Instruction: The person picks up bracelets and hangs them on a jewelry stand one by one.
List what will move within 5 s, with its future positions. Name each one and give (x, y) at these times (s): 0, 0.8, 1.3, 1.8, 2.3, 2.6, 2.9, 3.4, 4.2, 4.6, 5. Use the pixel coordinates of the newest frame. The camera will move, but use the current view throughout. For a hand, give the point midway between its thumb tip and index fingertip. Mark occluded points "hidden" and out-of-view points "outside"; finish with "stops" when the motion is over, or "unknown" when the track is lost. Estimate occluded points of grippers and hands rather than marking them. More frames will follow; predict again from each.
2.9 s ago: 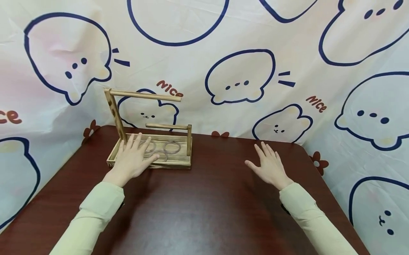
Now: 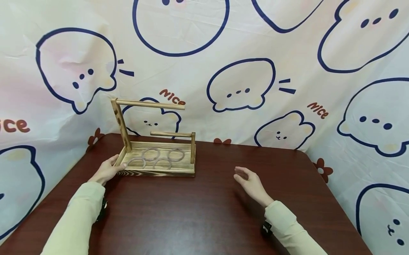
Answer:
wooden jewelry stand: (155, 154) (165, 157) (169, 159) (169, 159) (171, 159) (174, 160) (179, 161) (189, 164) (201, 169) (206, 171) (212, 172)
translucent pale purple bracelet: (176, 155) (184, 157) (188, 159) (188, 160) (189, 159) (192, 160) (196, 161) (205, 166) (216, 170) (220, 172) (226, 174)
translucent pale purple bracelet: (162, 164) (172, 167) (176, 169) (176, 169) (177, 169) (180, 169) (185, 171) (193, 176) (204, 180) (209, 183) (214, 185)
left hand: (118, 158) (127, 162) (132, 164) (133, 163) (133, 165) (137, 165) (142, 166) (150, 169) (161, 173) (165, 176) (170, 177)
right hand: (230, 171) (220, 170) (211, 169) (200, 163) (199, 164) (203, 165) (207, 166) (216, 171) (229, 177) (234, 180) (240, 182)

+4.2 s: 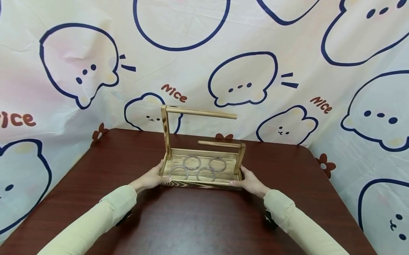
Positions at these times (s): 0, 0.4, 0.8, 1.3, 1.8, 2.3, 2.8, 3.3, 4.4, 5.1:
wooden jewelry stand: (202, 164) (208, 166) (214, 167) (218, 171) stops
translucent pale purple bracelet: (217, 165) (222, 167) (228, 169) (232, 172) (234, 173) (234, 174) (234, 174) (234, 173) (234, 173) (237, 175)
translucent pale purple bracelet: (205, 175) (210, 178) (216, 180) (220, 183) (222, 185) (222, 185) (223, 185) (223, 185) hidden hidden
left hand: (163, 168) (167, 170) (172, 172) (176, 175) unknown
right hand: (230, 172) (236, 175) (241, 177) (247, 180) (250, 183) unknown

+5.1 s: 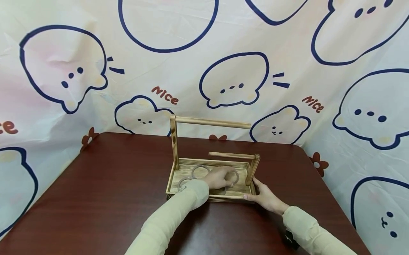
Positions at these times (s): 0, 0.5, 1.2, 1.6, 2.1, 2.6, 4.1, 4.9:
translucent pale purple bracelet: (231, 177) (232, 178) (233, 179) (233, 179) (232, 176) (233, 177) (224, 180) (206, 177)
left hand: (231, 177) (231, 178) (231, 179) (232, 179) (232, 175) (233, 176) (225, 178) (206, 176)

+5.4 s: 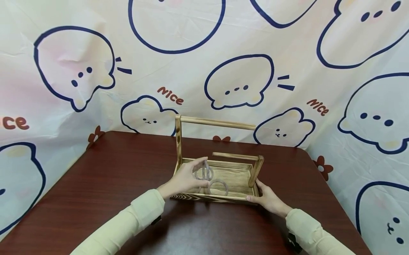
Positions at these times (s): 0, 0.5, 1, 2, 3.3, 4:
translucent pale purple bracelet: (206, 172) (209, 164) (214, 158) (224, 154) (237, 151) (241, 154)
left hand: (205, 170) (208, 160) (214, 156) (224, 154) (237, 151) (240, 155)

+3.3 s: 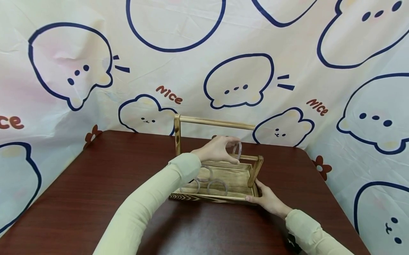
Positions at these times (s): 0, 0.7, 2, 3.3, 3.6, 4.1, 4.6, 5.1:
translucent pale purple bracelet: (237, 151) (240, 154) (245, 162) stops
left hand: (237, 151) (240, 155) (244, 164) (246, 149) (239, 147) (223, 147) (207, 160) (205, 177)

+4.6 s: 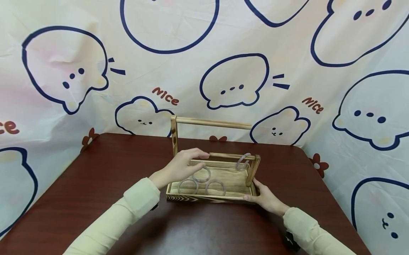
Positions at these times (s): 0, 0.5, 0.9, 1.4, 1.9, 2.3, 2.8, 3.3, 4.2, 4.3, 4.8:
translucent pale purple bracelet: (215, 188) (215, 188) (215, 188) (216, 188) (219, 186) (222, 185) (222, 185) (223, 184) (220, 180) (219, 180) (215, 178)
left hand: (204, 160) (203, 177) (209, 183) (213, 186) (216, 185) (218, 183) (221, 183) (222, 183) (220, 181) (220, 180) (216, 179)

